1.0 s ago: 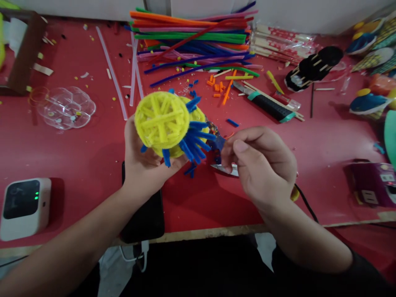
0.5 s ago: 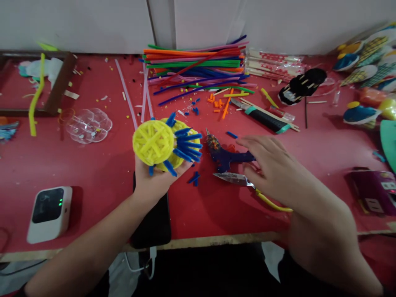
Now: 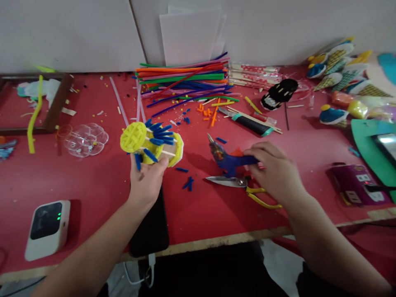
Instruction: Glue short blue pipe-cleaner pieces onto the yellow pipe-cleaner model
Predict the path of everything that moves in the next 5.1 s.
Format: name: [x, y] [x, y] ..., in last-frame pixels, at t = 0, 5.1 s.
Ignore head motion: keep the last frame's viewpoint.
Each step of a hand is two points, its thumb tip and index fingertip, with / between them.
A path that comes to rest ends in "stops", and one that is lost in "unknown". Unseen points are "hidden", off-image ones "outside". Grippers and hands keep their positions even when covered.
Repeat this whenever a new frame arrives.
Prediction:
yellow pipe-cleaner model with blue spikes: [150, 144] [174, 174]
blue hot glue gun: [230, 160] [288, 153]
scissors with yellow and red handles: [245, 184] [242, 216]
left hand: [173, 158]/[155, 138] [172, 144]/[181, 144]
right hand: [254, 161]/[241, 156] [235, 234]/[245, 239]

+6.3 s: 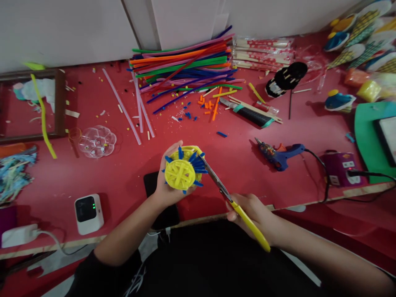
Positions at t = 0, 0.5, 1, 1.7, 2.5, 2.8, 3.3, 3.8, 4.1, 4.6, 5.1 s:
yellow pipe-cleaner model with blue spikes: hidden [177, 161] [169, 152] [169, 164] [185, 153] [186, 157] [191, 158] stops
scissors with yellow and red handles: [232, 202] [232, 176] [246, 189] stops
red lighter: [268, 108] [268, 108] [268, 108] [273, 94] [214, 180] [213, 184] [217, 184] [217, 180] stops
right hand: [226, 213]/[237, 217] [224, 184]/[239, 187] [251, 154]/[246, 152] [261, 103]/[263, 99] [208, 181]/[211, 174] [207, 184]/[213, 180] [212, 181]/[217, 184] [212, 177]/[216, 181] [211, 178]/[218, 182] [208, 178]/[212, 180] [212, 177]/[217, 182]

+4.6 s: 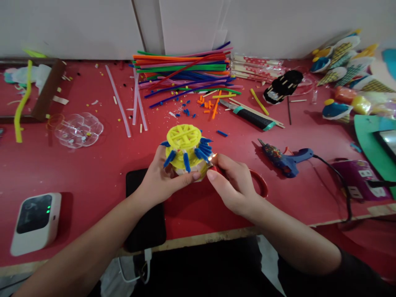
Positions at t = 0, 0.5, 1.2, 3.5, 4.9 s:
red lighter: [213, 167] [216, 165] [217, 164] [211, 168] [235, 148]
right hand: [206, 173]/[211, 179] [211, 171]/[218, 179] [213, 169]/[221, 179] [206, 177]/[214, 184] [228, 152]/[221, 148]

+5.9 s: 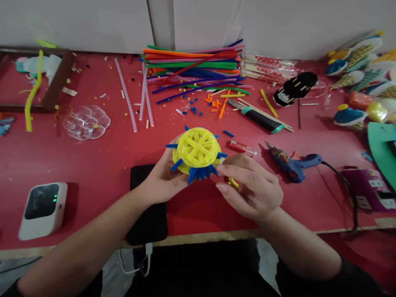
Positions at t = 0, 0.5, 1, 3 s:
yellow pipe-cleaner model with blue spikes: [197, 152] [202, 155] [176, 140] [184, 149]
blue hot glue gun: [291, 163] [291, 163] [291, 163] [253, 184]
left hand: [201, 180]/[194, 153] [207, 184]/[198, 148] [198, 165]/[181, 137] [200, 166]/[177, 134]
right hand: [217, 182]/[212, 171] [222, 175]/[216, 167] [270, 152]/[260, 140] [240, 184]/[239, 181]

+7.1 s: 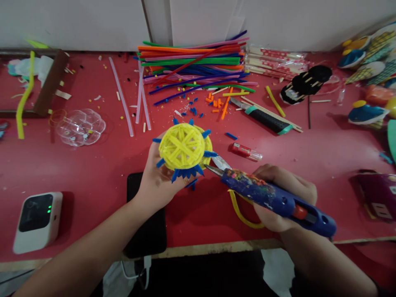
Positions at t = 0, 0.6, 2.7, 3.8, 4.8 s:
yellow pipe-cleaner model with blue spikes: [184, 149] [184, 149] [178, 145] [154, 130] [142, 128]
blue hot glue gun: [272, 198] [274, 197] [301, 182] [280, 153] [280, 153]
left hand: [198, 177]/[175, 144] [197, 177]/[174, 144] [197, 170]/[173, 140] [169, 147]/[148, 127] [158, 146]/[109, 120]
right hand: [253, 195]/[256, 191] [254, 196]/[258, 192] [273, 179]/[276, 168] [232, 109]/[222, 110] [200, 70]/[201, 63]

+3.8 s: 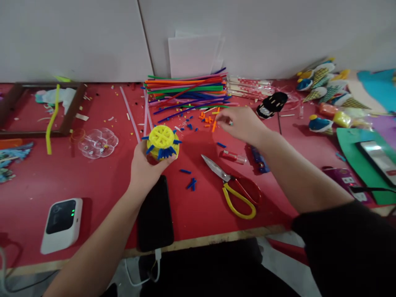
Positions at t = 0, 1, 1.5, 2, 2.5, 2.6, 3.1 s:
yellow pipe-cleaner model with blue spikes: [163, 143] [154, 141] [149, 135] stops
long blue pipe cleaner: hidden hidden [182, 90] [175, 74] outside [159, 24] [143, 194]
left hand: [175, 156]/[156, 141] [165, 155]/[127, 136] [144, 196]/[111, 151] [138, 186]/[117, 147] [92, 156]/[97, 142] [69, 142]/[96, 138] [176, 138]/[175, 150]
right hand: [221, 124]/[214, 125] [195, 95]/[195, 90] [191, 101]/[191, 96] [195, 76]/[196, 70] outside/[208, 11] [224, 6]/[202, 21] [185, 124]/[176, 122]

